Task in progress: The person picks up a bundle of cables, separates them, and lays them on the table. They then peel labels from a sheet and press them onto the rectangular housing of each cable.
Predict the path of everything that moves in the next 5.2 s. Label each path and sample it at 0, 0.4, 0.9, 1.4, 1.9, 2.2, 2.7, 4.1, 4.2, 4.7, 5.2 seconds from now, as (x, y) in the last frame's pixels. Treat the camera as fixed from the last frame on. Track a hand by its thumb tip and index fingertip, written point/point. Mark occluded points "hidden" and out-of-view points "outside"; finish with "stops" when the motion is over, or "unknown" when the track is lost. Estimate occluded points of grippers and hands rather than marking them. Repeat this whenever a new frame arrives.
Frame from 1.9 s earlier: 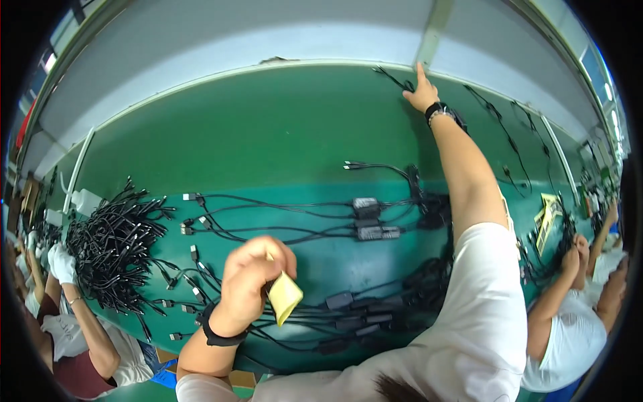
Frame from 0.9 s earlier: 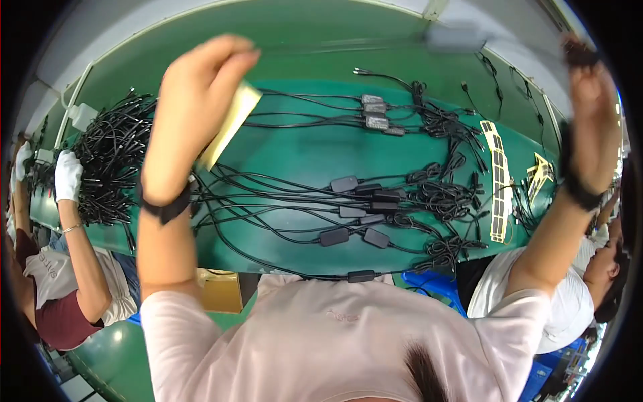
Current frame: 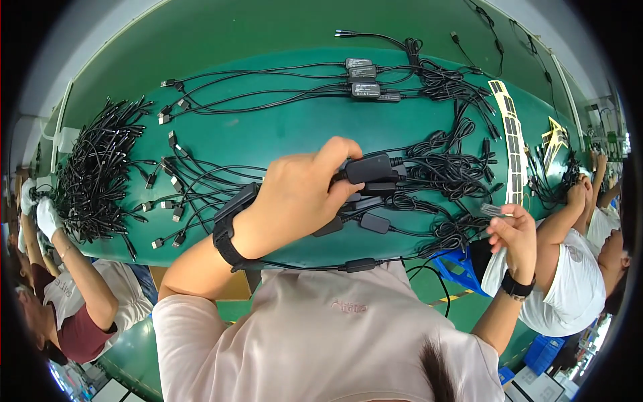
black USB cable with rectangular housing: (369, 168) (367, 181) (356, 170) (359, 177) (358, 180) (358, 181) (359, 183) (385, 146) (439, 122) (359, 71) (357, 71)
yellow label sheet: (273, 197) (305, 221) hidden hidden hidden hidden hidden hidden (257, 210) (277, 187) (298, 164)
black printed label: (492, 210) (440, 174) (383, 87) (365, 177) (362, 181) (362, 183) (361, 184) (386, 147) (441, 123) (359, 71) (357, 71)
left hand: (350, 187)/(350, 159) (357, 190)/(348, 183) (340, 184)/(343, 159) (340, 190)/(341, 166) (340, 193)/(342, 166) (340, 196)/(339, 172) (341, 199)/(339, 173) (315, 180)/(315, 149) (272, 182)/(266, 165) (208, 88)/(211, 64) (317, 102)/(324, 103)
right hand: (496, 215)/(500, 209) (443, 199)/(448, 176) (371, 176)/(382, 108) (376, 176)/(379, 170) (372, 177)/(374, 170) (372, 179)/(374, 172) (372, 179)/(375, 174) (454, 145)/(457, 128) (514, 103)/(512, 85) (417, 75)/(403, 58) (323, 142)/(327, 106)

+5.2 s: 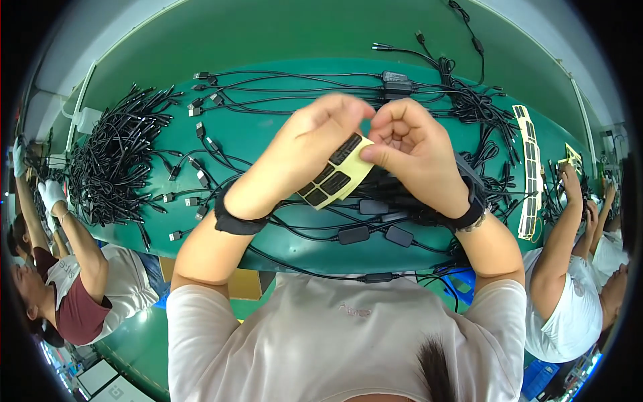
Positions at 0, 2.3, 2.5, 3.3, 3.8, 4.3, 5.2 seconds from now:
black USB cable with rectangular housing: (477, 45) (462, 26) (343, 174) (372, 187) (378, 185) (380, 188) (379, 190)
yellow label sheet: (337, 173) (229, 76) (220, 165) (347, 221) (282, 187) (286, 189) (287, 189)
black printed label: (346, 149) hidden (564, 84) (444, 143) (398, 189) (383, 189) (380, 190)
left hand: (363, 115)/(367, 116) (233, 16)/outside (224, 138)/(234, 131) (366, 199)/(367, 170) (363, 200)/(366, 174) (370, 204)/(368, 177) (372, 206)/(365, 180)

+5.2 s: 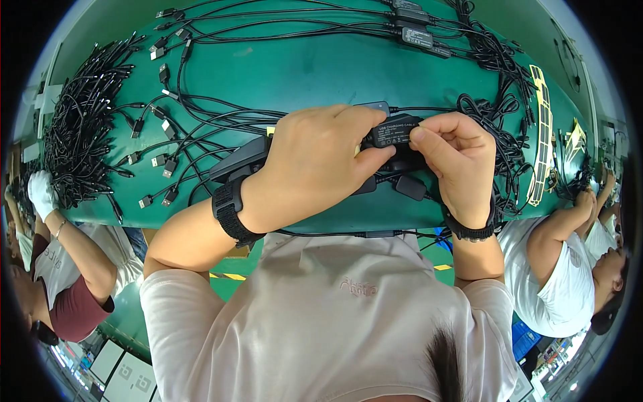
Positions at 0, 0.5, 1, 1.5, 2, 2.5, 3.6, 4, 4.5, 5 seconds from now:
black USB cable with rectangular housing: (392, 132) (391, 132) (396, 131) (406, 133) (395, 118) (396, 113) (391, 101) (390, 98) (398, 122) (386, 132)
yellow label sheet: (271, 131) (271, 130) (348, 150) (346, 147) (344, 137) (343, 131) (342, 114) (343, 114) (349, 130) hidden
black printed label: (394, 132) (392, 132) (397, 133) (407, 133) (401, 123) (401, 119) (391, 101) (393, 103) (399, 122) hidden
left hand: (383, 152)/(374, 118) (382, 153)/(375, 118) (384, 155)/(380, 118) (388, 155)/(388, 114) (389, 145)/(385, 106) (386, 139)/(386, 103) (379, 123)/(378, 83) (381, 127)/(380, 85) (377, 138)/(381, 107) (363, 145)/(361, 125)
right hand: (415, 132)/(417, 127) (408, 135)/(412, 127) (458, 122)/(463, 116) (471, 134)/(480, 104) (466, 138)/(476, 113) (469, 134)/(480, 112) unknown

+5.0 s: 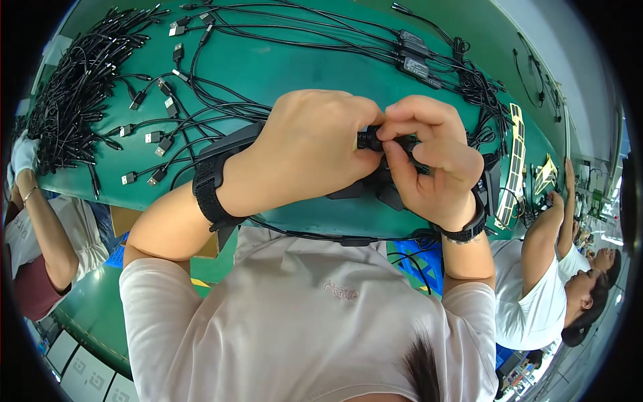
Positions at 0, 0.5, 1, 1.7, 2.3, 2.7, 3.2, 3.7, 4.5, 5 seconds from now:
black USB cable with rectangular housing: (386, 139) (379, 142) (374, 143) (372, 138) (373, 141) (373, 135) (374, 134) (369, 140) (362, 150) (392, 145)
yellow label sheet: hidden hidden hidden (351, 138) (351, 140) (345, 134) (343, 132) (347, 136) (322, 152) (340, 162)
black printed label: hidden hidden hidden hidden hidden hidden hidden hidden (436, 141) (402, 122)
left hand: (362, 149)/(363, 131) (358, 154)/(359, 137) (359, 156)/(358, 141) (357, 151)/(353, 134) (363, 159)/(355, 142) (356, 151)/(359, 126) (360, 153)/(358, 124) (353, 155)/(355, 134) (343, 161)/(349, 136) (384, 133)/(373, 127)
right hand: (386, 141)/(412, 149) (384, 145)/(397, 149) (377, 144)/(375, 141) (377, 136)/(386, 134) (381, 142)/(373, 143) (380, 135)/(405, 136) (384, 136)/(395, 122) (378, 141)/(377, 125) (433, 120)/(444, 120) (432, 110)/(439, 66)

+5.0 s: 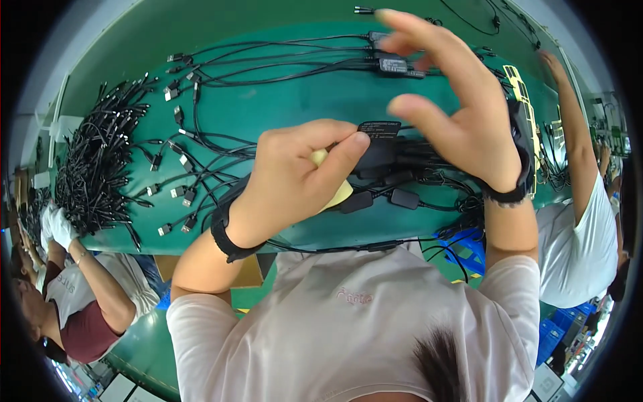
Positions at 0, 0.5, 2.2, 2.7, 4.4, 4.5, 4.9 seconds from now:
black USB cable with rectangular housing: (377, 154) (370, 140) hidden (369, 148) (366, 142) stops
yellow label sheet: (333, 183) (328, 160) hidden (331, 166) stops
black printed label: (380, 130) (400, 105) (376, 152) (371, 148) (368, 144) stops
left hand: (365, 146)/(356, 142) (369, 161)/(355, 131) unknown
right hand: (402, 111)/(394, 65) (418, 109)/(416, 101) (392, 143)/(393, 136) (392, 141)/(395, 128) unknown

